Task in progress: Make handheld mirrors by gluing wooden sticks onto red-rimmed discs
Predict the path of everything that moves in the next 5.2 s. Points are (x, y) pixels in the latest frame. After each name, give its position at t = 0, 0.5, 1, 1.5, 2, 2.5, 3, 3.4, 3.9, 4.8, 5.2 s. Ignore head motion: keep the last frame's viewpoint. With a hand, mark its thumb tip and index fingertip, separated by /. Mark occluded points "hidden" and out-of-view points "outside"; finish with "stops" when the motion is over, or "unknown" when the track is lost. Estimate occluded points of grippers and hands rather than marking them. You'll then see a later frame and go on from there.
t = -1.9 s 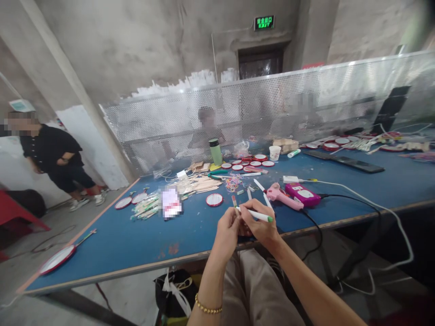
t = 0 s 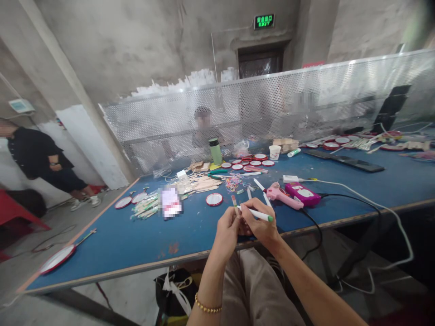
right hand: (243, 205)/(242, 213) (243, 205)/(242, 213) (244, 205)/(243, 213) (244, 206)/(243, 213) (244, 205)/(242, 213) (244, 205)/(243, 213) (245, 205)/(244, 213) (244, 204)/(243, 210) (240, 200)/(239, 203) (243, 201)/(244, 208) (240, 205)/(241, 212)

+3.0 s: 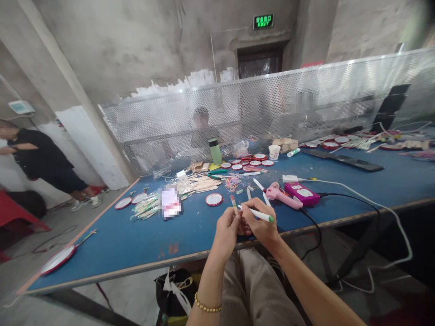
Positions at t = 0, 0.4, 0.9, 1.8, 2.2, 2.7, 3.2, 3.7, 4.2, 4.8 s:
right hand: (244, 205)/(243, 213) (244, 204)/(243, 210) (239, 200)/(239, 203) (243, 201)/(243, 208) (240, 205)/(240, 212) stops

